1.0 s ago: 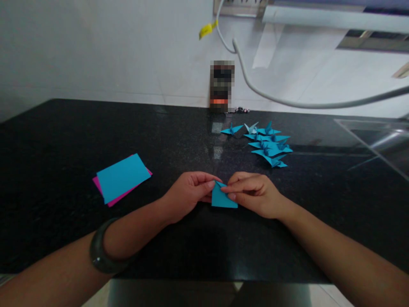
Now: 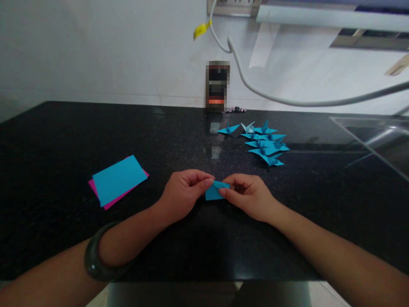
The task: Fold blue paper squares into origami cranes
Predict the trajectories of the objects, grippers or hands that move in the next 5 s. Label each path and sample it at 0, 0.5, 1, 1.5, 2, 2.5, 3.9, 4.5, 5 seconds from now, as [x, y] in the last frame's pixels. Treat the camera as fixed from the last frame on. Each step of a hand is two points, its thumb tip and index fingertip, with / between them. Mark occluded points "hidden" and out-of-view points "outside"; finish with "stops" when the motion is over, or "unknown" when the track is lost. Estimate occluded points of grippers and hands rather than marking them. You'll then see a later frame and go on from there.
partly folded blue origami paper: [216, 191] [216, 189] [216, 190] [216, 189] [215, 192] [216, 192] [217, 184] [218, 177] [220, 176]
left hand: [214, 181]/[215, 181] [215, 180]/[214, 181] [216, 181]/[215, 182] [222, 191]/[218, 184] [217, 187]/[217, 190] [218, 182]/[217, 185] [215, 181]/[215, 185] [218, 186]/[221, 178] [222, 187]/[224, 183]
right hand: [219, 192]/[220, 193] [219, 192]/[221, 193] [219, 190]/[223, 196] [218, 191]/[223, 197] [218, 194]/[224, 200] [219, 192]/[224, 197] [230, 185]/[218, 175] [227, 183]/[222, 183] [226, 180]/[223, 182]

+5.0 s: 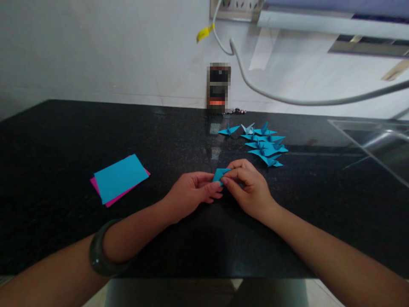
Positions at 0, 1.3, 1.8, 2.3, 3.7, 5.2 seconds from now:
partly folded blue origami paper: [220, 176] [218, 189] [217, 188] [219, 186] [221, 184] [222, 201]
left hand: [222, 186]/[224, 182] [220, 185]/[217, 188] [219, 183]/[217, 188] [217, 181]/[221, 186] [222, 188]/[221, 188] [224, 201]/[209, 208]
right hand: [226, 179]/[223, 182] [215, 191]/[223, 199] [213, 193]/[222, 199] [214, 191]/[221, 198] [214, 195]/[224, 200] [216, 216]/[228, 216]

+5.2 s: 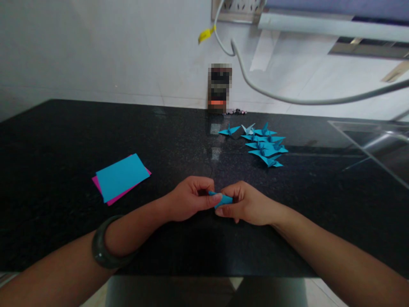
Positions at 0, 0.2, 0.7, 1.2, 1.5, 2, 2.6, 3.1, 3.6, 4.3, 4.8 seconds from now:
partly folded blue origami paper: [222, 200] [220, 201] [220, 198] [221, 194] [218, 189] [220, 176] [219, 184] [220, 185] [221, 187] [219, 188] [220, 191]
left hand: [224, 199]/[209, 206] [221, 183]/[209, 205] [219, 187]/[208, 199] [222, 191]/[216, 204] [218, 180]/[208, 196] [220, 184]/[214, 198] [221, 183]/[216, 179] [221, 185]/[213, 177] [219, 179]/[218, 179] [218, 185]/[218, 188] [219, 185]/[219, 190]
right hand: [216, 214]/[228, 214] [216, 214]/[227, 215] [213, 208]/[223, 210] [211, 201]/[224, 206] [221, 179]/[225, 193] [219, 180]/[225, 186] [219, 182]/[221, 181] [223, 183]/[222, 178] [229, 184]/[225, 185] [221, 186]/[220, 186] [222, 187]/[224, 192]

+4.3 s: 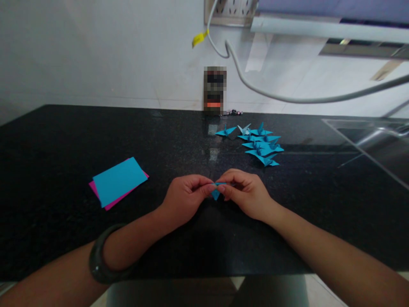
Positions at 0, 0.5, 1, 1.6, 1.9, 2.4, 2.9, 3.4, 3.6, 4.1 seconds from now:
partly folded blue origami paper: [216, 190] [217, 193] [217, 182] [216, 182] [216, 184] [214, 181] [213, 179] [217, 190] [219, 185] [217, 185]
left hand: [215, 187]/[215, 190] [216, 187]/[217, 192] [221, 192]/[221, 196] [217, 186]/[216, 190] [216, 187]/[215, 193] [215, 183]/[214, 188] [214, 178]/[216, 184] [219, 182]/[216, 182] [216, 181]/[218, 186] [216, 185]/[213, 182]
right hand: [218, 188]/[217, 188] [219, 189]/[221, 194] [216, 186]/[219, 188] [217, 184]/[224, 188] [214, 191]/[224, 198] [214, 190]/[225, 198] [220, 182]/[221, 184] [219, 193]/[221, 186] [219, 184]/[225, 182] [218, 188]/[219, 184]

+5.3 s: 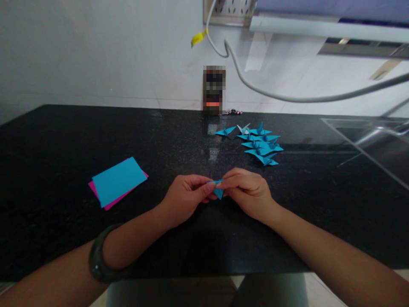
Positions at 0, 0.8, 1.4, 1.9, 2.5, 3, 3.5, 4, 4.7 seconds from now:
partly folded blue origami paper: [218, 189] [214, 190] [213, 191] [212, 195] [215, 180] [218, 184] [218, 178] [216, 181] [211, 178]
left hand: [218, 186]/[220, 189] [212, 184]/[215, 190] [215, 185]/[215, 191] [212, 185]/[213, 194] [218, 188]/[217, 186] [219, 196]/[215, 203] [216, 186]/[210, 198] [208, 175]/[207, 183] [217, 188]/[218, 185]
right hand: [225, 186]/[217, 191] [218, 185]/[215, 188] [218, 185]/[218, 191] [216, 188]/[218, 193] [217, 181]/[218, 187] [217, 180]/[225, 190] [219, 179]/[224, 185] [223, 179]/[219, 172] [218, 179]/[219, 178]

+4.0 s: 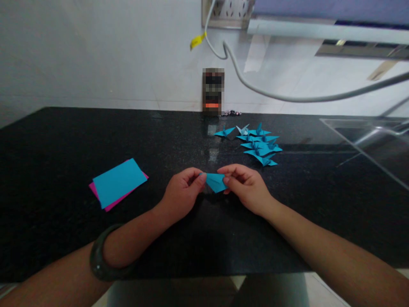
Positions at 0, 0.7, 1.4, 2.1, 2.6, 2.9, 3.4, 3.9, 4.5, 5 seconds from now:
left hand: [207, 175]/[206, 183] [216, 188]/[217, 186] [213, 194]/[215, 195] [217, 193]/[217, 190] [217, 183]/[216, 184] [211, 174]/[216, 179] [209, 172]/[215, 179] [211, 175]/[216, 180] [208, 172]/[213, 179] [207, 171]/[213, 178]
right hand: [222, 179]/[219, 173] [217, 180]/[218, 178] [223, 186]/[216, 173] [223, 186]/[211, 170] [223, 181]/[216, 162] [224, 177]/[218, 163] [223, 176]/[217, 173] stops

